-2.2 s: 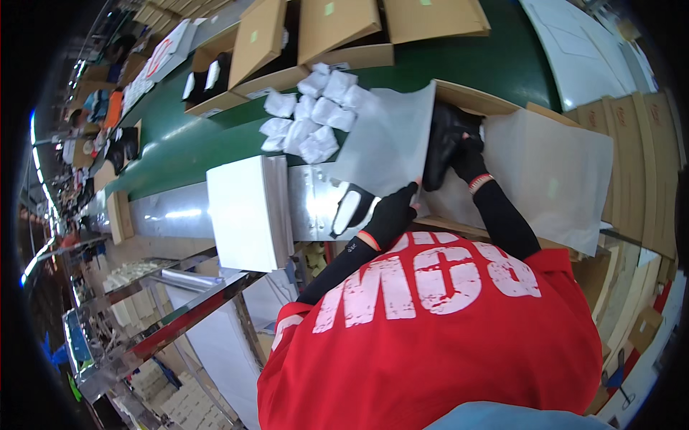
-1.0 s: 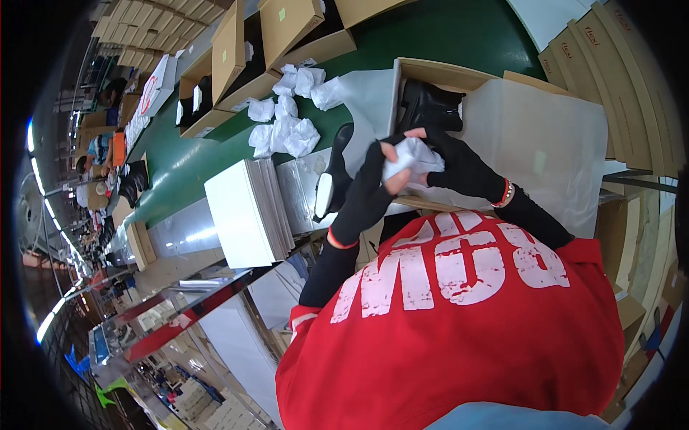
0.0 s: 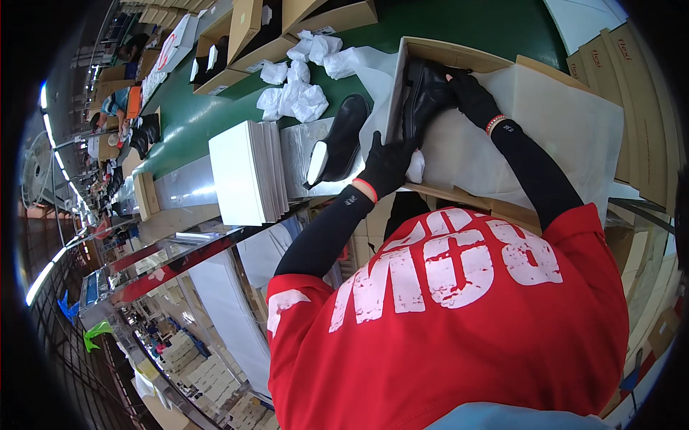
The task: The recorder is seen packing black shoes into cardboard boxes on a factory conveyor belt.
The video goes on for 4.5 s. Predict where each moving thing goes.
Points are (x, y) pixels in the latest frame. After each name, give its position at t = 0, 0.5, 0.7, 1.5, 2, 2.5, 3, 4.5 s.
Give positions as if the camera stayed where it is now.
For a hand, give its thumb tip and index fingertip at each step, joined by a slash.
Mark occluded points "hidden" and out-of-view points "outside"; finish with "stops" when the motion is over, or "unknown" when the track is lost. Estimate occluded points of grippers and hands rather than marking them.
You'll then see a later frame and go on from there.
translucent tissue paper sheet: (490, 145) (490, 145) (485, 145) (480, 127) (525, 135) stops
white divider sheet: (236, 174) (236, 174) (236, 174) (236, 174) (238, 177) (223, 162) (449, 113) (452, 89)
left hand: (406, 170)/(416, 146) (407, 164)/(410, 139) (393, 118)/(378, 102) (465, 204)/(461, 185) (242, 170)/(218, 173) (205, 173)/(193, 180) (433, 123)/(418, 88) (449, 138)/(452, 113)
right hand: (465, 102)/(447, 75) (461, 108)/(450, 77) (456, 123)/(453, 90) (473, 140)/(463, 75) (480, 160)/(482, 100) (422, 155)/(420, 94) (518, 165)/(557, 131) (544, 205)/(575, 190)

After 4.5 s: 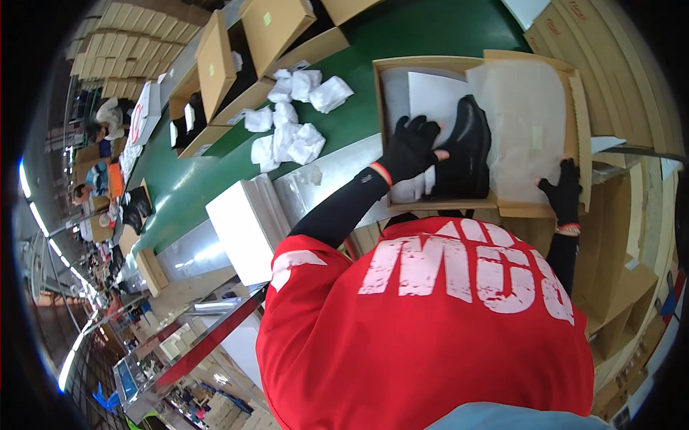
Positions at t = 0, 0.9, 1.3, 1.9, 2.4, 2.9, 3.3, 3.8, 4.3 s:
translucent tissue paper sheet: (511, 129) (511, 129) (511, 129) (517, 132) (470, 129) (432, 131) stops
crumpled white paper wad: (306, 144) (395, 161) (427, 137) (462, 82) (455, 84) hidden hidden hidden hidden
left hand: (438, 149)/(434, 125) (369, 160)/(373, 135) (427, 158)/(424, 115) (454, 97)/(453, 75) (413, 82)/(396, 68) (402, 140)/(389, 92) (394, 182)/(385, 138) (385, 172)/(377, 147) (371, 153)/(378, 139)
right hand: (540, 180)/(564, 156) (417, 191)/(422, 146) (434, 153)/(447, 121) (552, 139)/(545, 135) (469, 205)/(495, 158) (432, 221)/(427, 195) (582, 192)/(601, 191) (585, 133)/(600, 128) (591, 171)/(583, 147)

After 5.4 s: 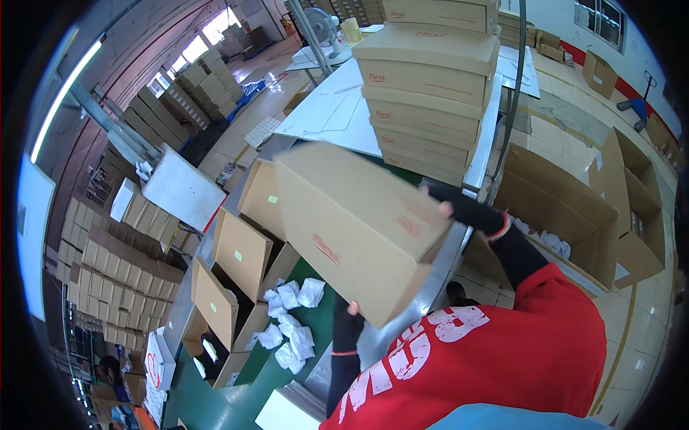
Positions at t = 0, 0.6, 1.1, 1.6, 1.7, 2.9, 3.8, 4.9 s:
cardboard shoe box: (361, 228) (427, 37) hidden hidden hidden hidden hidden hidden
cardboard shoe box: (269, 231) (269, 231) (269, 231) (269, 231) (269, 231) (341, 244) (374, 252) (360, 275)
black ankle boot: hidden hidden hidden hidden hidden (307, 284) (320, 304) (311, 396)
black ankle boot: hidden hidden hidden hidden hidden (323, 260) (338, 305) (321, 365)
left hand: (355, 305)/(351, 281) (423, 32)/(402, 24) (415, 134)/(388, 122) (326, 296)/(302, 282) (324, 299)/(302, 287) (318, 287)/(293, 284) (325, 329)/(309, 329) outside
right hand: (438, 210)/(416, 195) (485, 39)/(492, 31) (499, 71)/(503, 60) (352, 232)/(338, 214) (343, 243)/(326, 228) (388, 278)/(376, 282) (404, 309)/(395, 309) (366, 375)/(354, 377)

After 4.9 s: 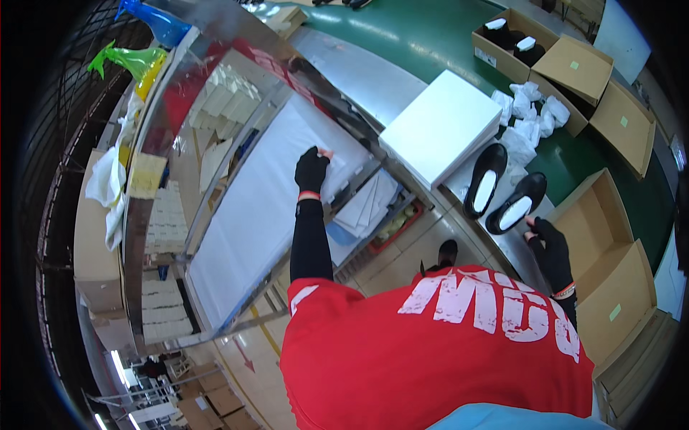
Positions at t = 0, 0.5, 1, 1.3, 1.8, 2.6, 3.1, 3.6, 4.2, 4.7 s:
translucent tissue paper sheet: (269, 210) (269, 205) (381, 202) (520, 238) (562, 262) (595, 248) (583, 248) (588, 245) (586, 219) (582, 195)
left hand: (330, 151)/(322, 152) (280, 179)/(279, 178) (477, 231)/(488, 227) (574, 254)/(586, 237) (512, 188)/(514, 171) (534, 157)/(530, 147) (536, 135)/(539, 117) (530, 116)/(535, 114) (531, 91)/(535, 91) (549, 97)/(551, 89)
right hand: (533, 236)/(532, 221) (524, 234)/(522, 220) (565, 252)/(544, 218) (631, 289)/(640, 282) (624, 340)/(630, 336) (620, 380)/(626, 388) (612, 370)/(627, 370) (615, 277)/(623, 257) (604, 260)/(613, 234) (566, 234)/(577, 187)

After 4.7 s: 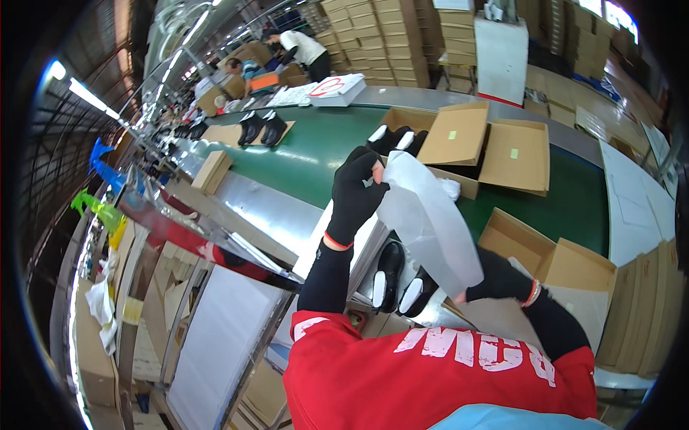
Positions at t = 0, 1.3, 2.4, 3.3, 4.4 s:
translucent tissue paper sheet: (458, 253) (472, 303) (511, 275) (528, 286) (528, 297)
left hand: (380, 186)/(373, 179) (381, 332)/(404, 290) (389, 250)/(396, 241) (469, 259)/(475, 231) (483, 274)/(485, 260)
right hand: (466, 294)/(462, 245) (536, 291)/(537, 266) (637, 318)/(643, 306) (641, 293)/(648, 289) (508, 305)/(521, 262)

